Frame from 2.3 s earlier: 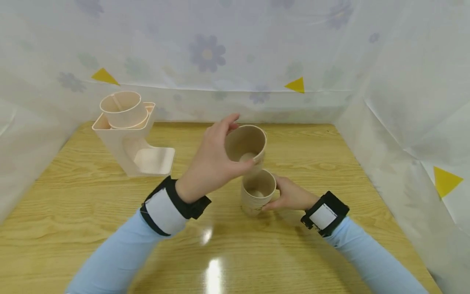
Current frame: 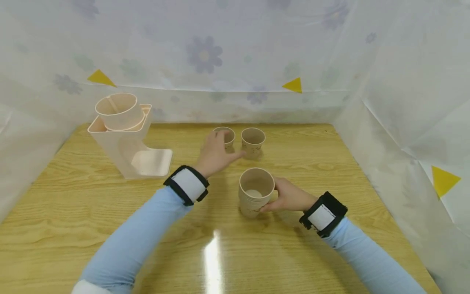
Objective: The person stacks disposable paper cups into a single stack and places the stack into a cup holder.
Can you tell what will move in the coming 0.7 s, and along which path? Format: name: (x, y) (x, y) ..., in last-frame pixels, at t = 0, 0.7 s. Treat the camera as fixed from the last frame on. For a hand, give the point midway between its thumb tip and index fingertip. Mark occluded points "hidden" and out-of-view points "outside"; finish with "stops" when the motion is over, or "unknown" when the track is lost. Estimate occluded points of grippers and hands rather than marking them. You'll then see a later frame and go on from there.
left hand: (239, 144) (228, 132)

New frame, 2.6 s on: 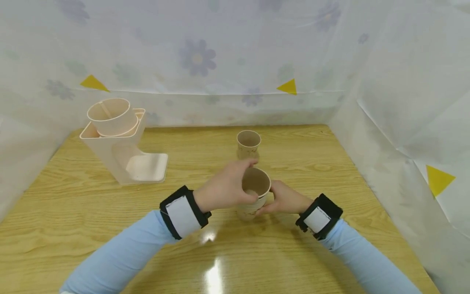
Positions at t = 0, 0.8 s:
left hand: (260, 178) (246, 136)

